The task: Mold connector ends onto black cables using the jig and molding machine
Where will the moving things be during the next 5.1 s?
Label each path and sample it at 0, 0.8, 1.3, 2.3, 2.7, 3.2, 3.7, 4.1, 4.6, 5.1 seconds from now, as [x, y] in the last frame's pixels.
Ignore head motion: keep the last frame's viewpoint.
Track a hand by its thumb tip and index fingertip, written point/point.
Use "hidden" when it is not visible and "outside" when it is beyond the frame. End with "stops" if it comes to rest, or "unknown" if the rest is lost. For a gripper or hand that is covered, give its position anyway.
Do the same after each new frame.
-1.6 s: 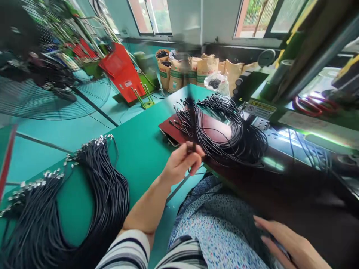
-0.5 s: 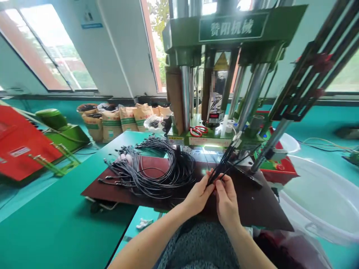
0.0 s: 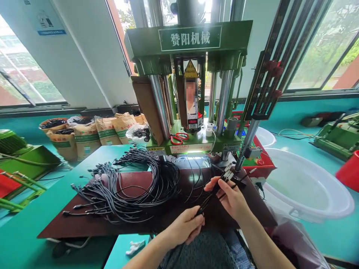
small bunch of black cables with bare metal plugs: [206, 203] [215, 221] [204, 230] [203, 246] [204, 248] [202, 244] [202, 243] [200, 242] [201, 238] [198, 239]
long metal jig bar: [236, 180] [236, 180] [236, 180] [232, 185] [230, 185] [231, 188] [229, 186] [228, 185] [227, 187] [226, 184]
left hand: [205, 215]/[204, 224] [232, 200]/[232, 210] [228, 193]/[225, 198] [236, 203]/[231, 208] [232, 201]/[230, 207] [235, 199]/[227, 203] [234, 199]/[227, 203] [225, 190]/[224, 196] [228, 192]/[224, 200] [217, 185]/[219, 193]
right hand: [220, 181]/[214, 180] [226, 181]/[215, 180] [228, 179]/[223, 173] [240, 195]/[232, 191] [237, 198]/[232, 191] stops

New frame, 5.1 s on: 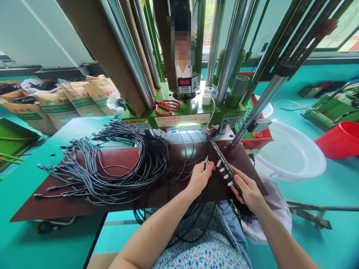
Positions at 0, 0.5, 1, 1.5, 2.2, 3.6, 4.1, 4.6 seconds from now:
small bunch of black cables with bare metal plugs: [191, 214] [190, 214] [189, 213] [188, 214] [188, 215] [194, 211] [201, 193] [206, 179]
long metal jig bar: [223, 160] [221, 162] [221, 164] [218, 163] [213, 167] [221, 167] [225, 163] [229, 160]
small bunch of black cables with molded plugs: [189, 152] [189, 152] [189, 152] [189, 152] [189, 152] [189, 152] [189, 152] [190, 145]
left hand: [213, 161]/[214, 169] [215, 168]/[215, 173] [215, 168]/[212, 173] unknown
right hand: [234, 174]/[228, 165] [234, 175]/[227, 167] [234, 176]/[226, 167] [232, 178]/[225, 168] [228, 181]/[220, 171] [235, 183]/[231, 171] unknown

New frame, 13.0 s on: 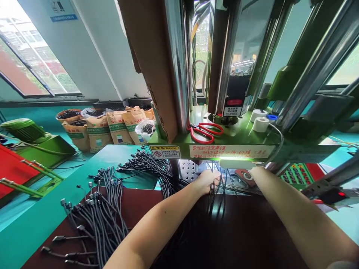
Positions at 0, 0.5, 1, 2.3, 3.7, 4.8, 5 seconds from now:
small bunch of black cables with bare metal plugs: [217, 191] [217, 193] [217, 189] [213, 194] [219, 188] [218, 199] [217, 195]
long metal jig bar: [230, 172] [222, 174] [222, 165] hidden hidden hidden hidden
left hand: [222, 173]/[220, 178] [214, 170]/[216, 175] [207, 166]/[207, 168] [216, 160]/[214, 161] outside/[173, 240] outside/[174, 266] outside/[173, 266]
right hand: [236, 160]/[235, 157] [227, 168]/[225, 172] [229, 163]/[229, 165] [206, 158]/[208, 169] [215, 162]/[212, 159] [209, 165]/[209, 164] [214, 163]/[214, 162]

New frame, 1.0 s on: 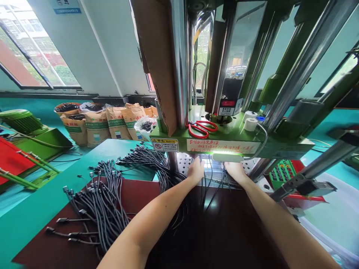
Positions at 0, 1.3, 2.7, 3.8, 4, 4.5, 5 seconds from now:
small bunch of black cables with bare metal plugs: [211, 183] [207, 186] [212, 182] [211, 191] [210, 188] [212, 184] [211, 189]
left hand: [203, 161]/[202, 164] [211, 156]/[209, 157] outside/[169, 221] outside/[168, 242] [164, 266]/[168, 241] [210, 210]/[209, 200] [218, 193]/[221, 180]
right hand: [223, 160]/[222, 161] [202, 153]/[203, 163] [210, 159]/[208, 155] [205, 161]/[204, 160] [209, 159]/[209, 158] [229, 186]/[234, 195] [225, 169]/[225, 176]

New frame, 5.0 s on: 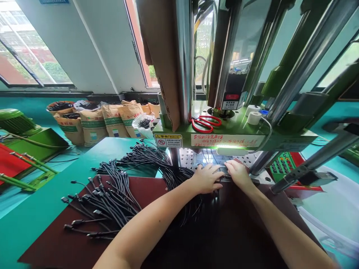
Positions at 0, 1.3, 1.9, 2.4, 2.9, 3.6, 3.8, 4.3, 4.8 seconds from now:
left hand: [222, 187]/[224, 174] [217, 183]/[216, 173] [216, 183]/[215, 174] [216, 184]/[215, 174] [214, 176]/[214, 168] [200, 158]/[202, 156] [203, 157]/[204, 156] [206, 157]/[207, 155] [214, 156]/[214, 156]
right hand: [227, 163]/[227, 170] [222, 156]/[222, 158] [221, 155]/[221, 157] [219, 156]/[218, 154] [214, 157]/[217, 155] [228, 155]/[224, 153] [226, 155]/[223, 155] [218, 155]/[220, 155] unknown

